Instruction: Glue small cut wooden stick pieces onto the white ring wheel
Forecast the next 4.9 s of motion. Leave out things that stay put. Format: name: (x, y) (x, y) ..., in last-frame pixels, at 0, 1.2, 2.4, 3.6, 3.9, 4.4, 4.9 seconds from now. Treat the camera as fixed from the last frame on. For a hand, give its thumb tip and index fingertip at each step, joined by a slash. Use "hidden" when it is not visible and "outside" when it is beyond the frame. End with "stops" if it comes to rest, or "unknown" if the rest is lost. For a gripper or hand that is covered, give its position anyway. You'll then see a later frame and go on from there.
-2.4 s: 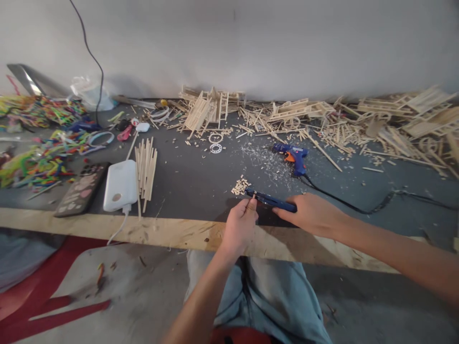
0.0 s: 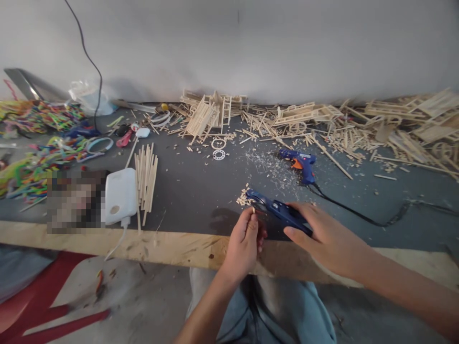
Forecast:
blue pipe cutter: (280, 211) (274, 213) (278, 210) (277, 213) (275, 211) (293, 206) (307, 200)
short wooden stick: (253, 212) (254, 217) (253, 211) (256, 213) (255, 212) (258, 221) (193, 173)
left hand: (257, 213)/(261, 221) (257, 216)/(265, 222) (257, 211)/(263, 215) (259, 212)/(264, 220) (258, 210)/(265, 221) (261, 222)/(264, 230) (199, 178)/(196, 174)
right hand: (286, 227)/(283, 208) (276, 223)/(283, 219) (281, 221)/(288, 222) (280, 222)/(295, 230) (278, 219)/(294, 230) (295, 215)/(313, 229) (310, 207)/(319, 225)

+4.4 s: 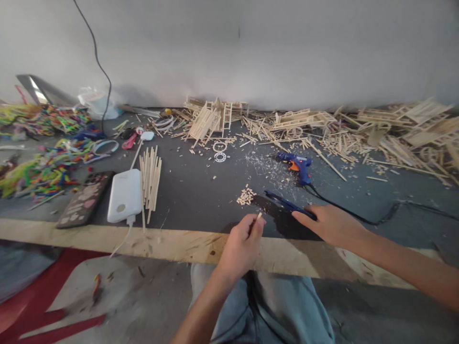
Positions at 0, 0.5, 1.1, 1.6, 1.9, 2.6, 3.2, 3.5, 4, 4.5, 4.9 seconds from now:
blue pipe cutter: (290, 205) (303, 199) (313, 197) (320, 192) (322, 193) (334, 190) (327, 169) (319, 169) (313, 184) (315, 190) (320, 202)
short wooden stick: (257, 219) (196, 175) (226, 175) (283, 171) (291, 177) (288, 166) (273, 179) (270, 185) (223, 163) (228, 181) (247, 220)
left hand: (260, 219)/(263, 227) (201, 179)/(198, 175) (228, 179)/(227, 183) (282, 177)/(284, 177) (283, 179)/(286, 186) (294, 173)/(293, 179) (291, 190)/(291, 193) (284, 194)/(287, 195) (230, 175)/(227, 175) (231, 187)/(234, 191) (249, 224)/(256, 222)
right hand: (292, 213)/(309, 227) (306, 206)/(315, 223) (314, 201)/(315, 218) (322, 198)/(320, 214) (323, 199)/(321, 214) (321, 204)/(328, 217) (289, 192)/(290, 191) (284, 193)/(284, 192) (296, 206)/(294, 206) (310, 207)/(306, 209) (314, 219)/(313, 217)

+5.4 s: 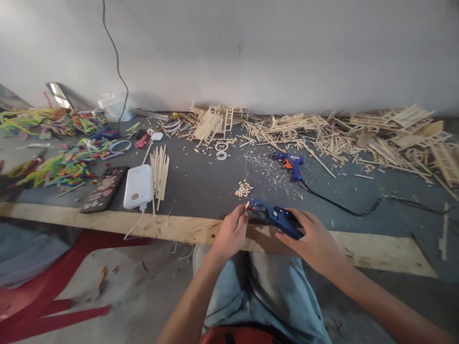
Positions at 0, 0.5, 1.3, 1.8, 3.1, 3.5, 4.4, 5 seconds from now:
blue pipe cutter: (278, 218) (269, 212) (257, 206) (262, 202) (262, 209) (260, 208) (272, 202) (287, 196)
short wooden stick: (246, 206) (243, 214) (241, 205) (242, 202) (243, 203) (243, 204) (241, 204) (224, 169)
left hand: (245, 213)/(254, 213) (247, 215)/(251, 222) (245, 208)/(247, 221) (245, 204)/(250, 212) (246, 205)/(247, 216) (246, 205)/(246, 217) (243, 204)/(245, 217) (227, 177)/(222, 176)
right hand: (279, 231)/(284, 211) (269, 225)/(273, 205) (259, 215)/(271, 221) (265, 210)/(278, 220) (265, 219)/(273, 217) (264, 217)/(274, 219) (275, 211)/(288, 221) (286, 203)/(296, 218)

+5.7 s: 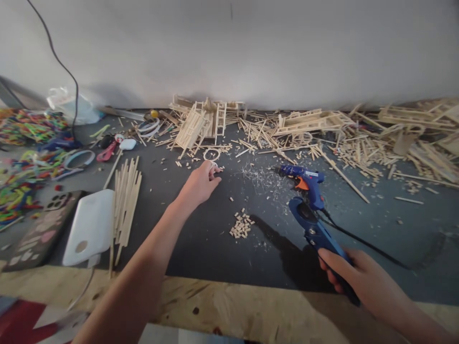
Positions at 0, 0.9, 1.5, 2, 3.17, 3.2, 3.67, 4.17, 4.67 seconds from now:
blue pipe cutter: (320, 239) (320, 231) (323, 234) (322, 232) (322, 233) (323, 233) (323, 235) (324, 252) (329, 303)
short wooden stick: (214, 166) (189, 160) (192, 160) (206, 167) (181, 163) (181, 163) (199, 190) (235, 243) (280, 313)
left hand: (219, 179)/(213, 178) (193, 172)/(187, 171) (209, 174)/(193, 170) (224, 183)/(206, 178) (199, 162)/(185, 172) (197, 161)/(184, 172) unknown
right hand: (314, 249)/(323, 272) (314, 242)/(320, 265) (316, 241)/(321, 264) (316, 239)/(321, 263) (315, 239)/(322, 263) (315, 239)/(322, 263) (317, 238)/(322, 261) (323, 268)/(331, 290) outside/(326, 307)

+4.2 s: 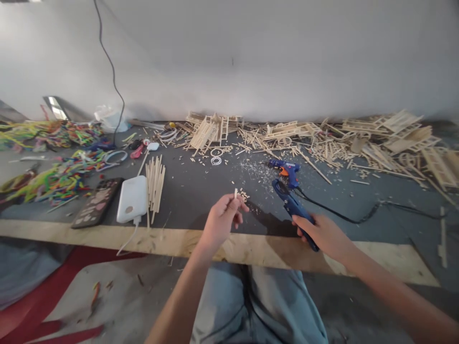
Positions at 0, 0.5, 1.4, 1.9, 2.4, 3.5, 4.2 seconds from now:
blue pipe cutter: (294, 208) (288, 222) (272, 224) (266, 220) (269, 214) (270, 222) (266, 221)
short wooden stick: (235, 194) (260, 229) (248, 229) (243, 222) stops
left hand: (240, 198)/(243, 201) (261, 223)/(265, 223) (256, 224)/(262, 234) (252, 219)/(256, 231) (251, 216)/(256, 225) (252, 219)/(255, 230) (252, 216)/(251, 231)
right hand: (293, 217)/(299, 233) (293, 239)/(289, 228) (280, 238)/(279, 232) (271, 230)/(280, 238) (273, 224)/(284, 236) (274, 234)/(282, 236) (272, 231)/(284, 243)

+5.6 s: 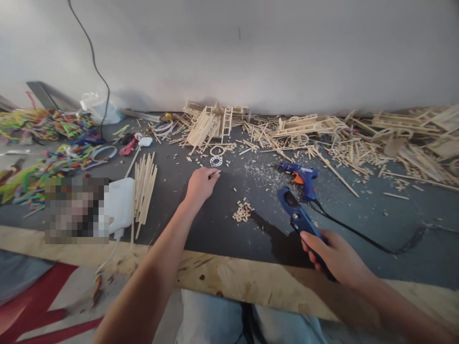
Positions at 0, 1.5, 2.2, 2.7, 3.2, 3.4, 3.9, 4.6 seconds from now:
blue pipe cutter: (303, 225) (307, 225) (297, 183) (297, 178) (318, 183) (317, 192) (276, 209) (157, 205)
short wooden stick: (214, 174) hidden (184, 184) stops
left hand: (218, 175)/(220, 173) (244, 212)/(246, 212) (243, 216)/(250, 214) (286, 227)/(293, 236) (272, 238)/(278, 250) (271, 238)/(280, 242) (285, 267)/(273, 227) (166, 220)/(157, 218)
right hand: (297, 233)/(307, 252) (300, 228)/(305, 247) (293, 190)/(273, 199) (293, 177)/(273, 186) (303, 180)/(295, 198) (297, 192)/(293, 214) (257, 216)/(258, 229) (332, 191)/(335, 190)

